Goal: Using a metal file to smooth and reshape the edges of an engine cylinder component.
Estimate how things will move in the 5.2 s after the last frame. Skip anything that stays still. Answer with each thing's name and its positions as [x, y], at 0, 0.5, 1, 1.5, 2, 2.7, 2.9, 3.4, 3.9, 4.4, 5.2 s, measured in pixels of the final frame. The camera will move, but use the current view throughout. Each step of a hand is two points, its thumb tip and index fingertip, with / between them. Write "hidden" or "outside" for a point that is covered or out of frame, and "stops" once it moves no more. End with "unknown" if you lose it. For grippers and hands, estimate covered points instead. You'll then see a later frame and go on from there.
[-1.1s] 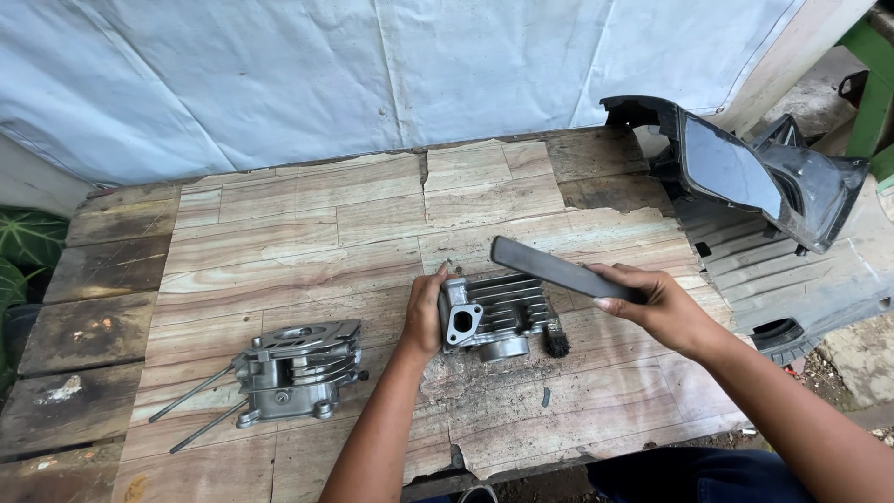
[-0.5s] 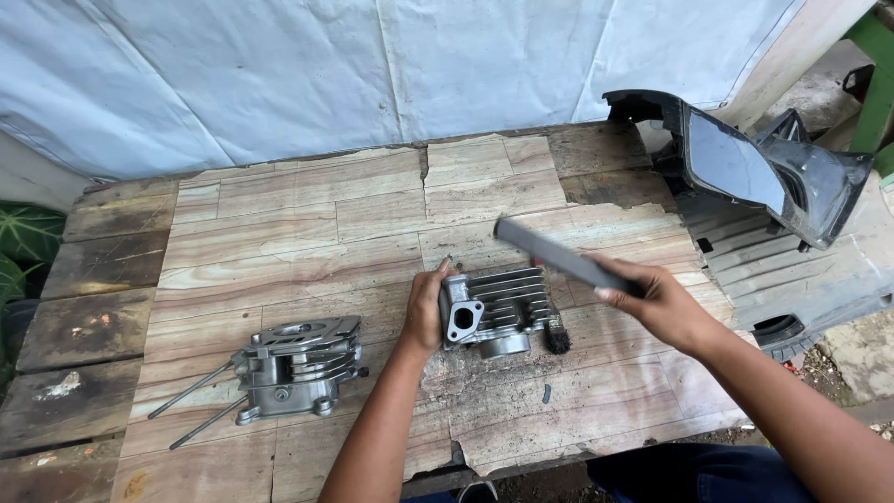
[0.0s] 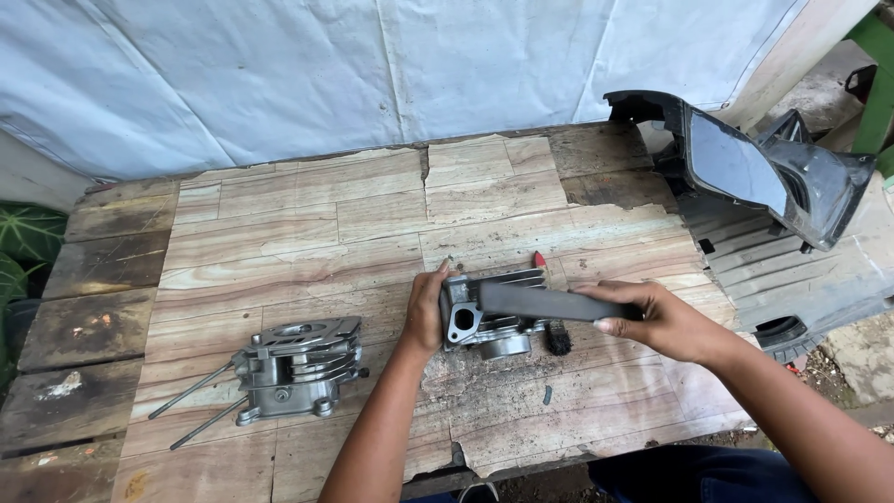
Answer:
flat dark metal file: [559, 303] [554, 314] [560, 290] [561, 295] [556, 295] [552, 311] [562, 257] [522, 308] [518, 313] [527, 276] [504, 280]
left hand: [446, 269]/[456, 297] [445, 270]/[456, 296] [444, 265]/[463, 286] [446, 269]/[462, 288] [444, 271]/[457, 280] [445, 271]/[459, 298] [444, 266]/[458, 280] [449, 268]/[458, 279] [443, 269]/[452, 280] [452, 275]/[471, 298] [444, 278]/[470, 276]
right hand: [597, 329]/[578, 288] [594, 328]/[569, 293] [601, 311]/[580, 276] [602, 312]/[579, 280] [599, 316]/[575, 278] [594, 330]/[570, 290] [604, 291]/[587, 249] [568, 329]/[551, 297] [563, 332]/[546, 299] [573, 303]/[560, 273] [546, 306]/[540, 278]

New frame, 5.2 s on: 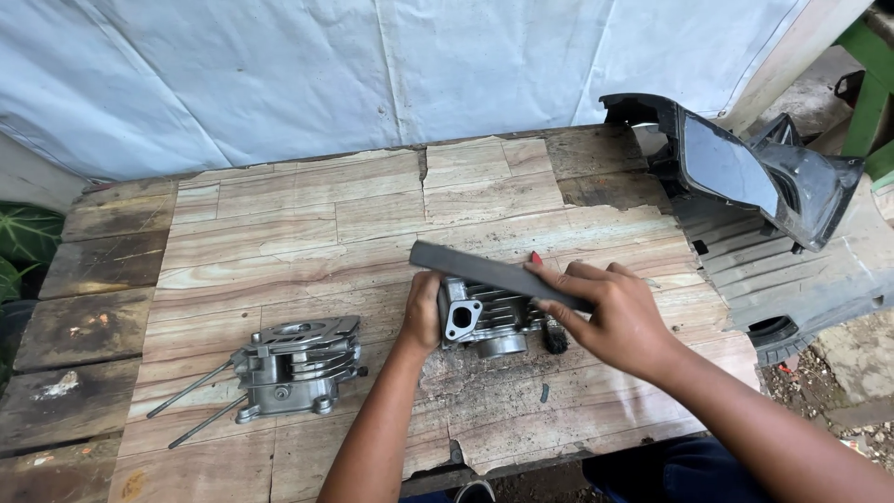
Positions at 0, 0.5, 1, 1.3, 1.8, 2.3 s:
flat dark metal file: [503, 278] [495, 282] [560, 287] [561, 298] [580, 289] [584, 299]
left hand: [443, 278]/[468, 276] [439, 280]/[455, 262] [439, 274]/[457, 280] stops
right hand: [545, 304]/[539, 276] [537, 303]/[531, 275] [592, 311]/[591, 275] [595, 323]/[590, 286] [614, 315]/[608, 279] [617, 321]/[611, 288]

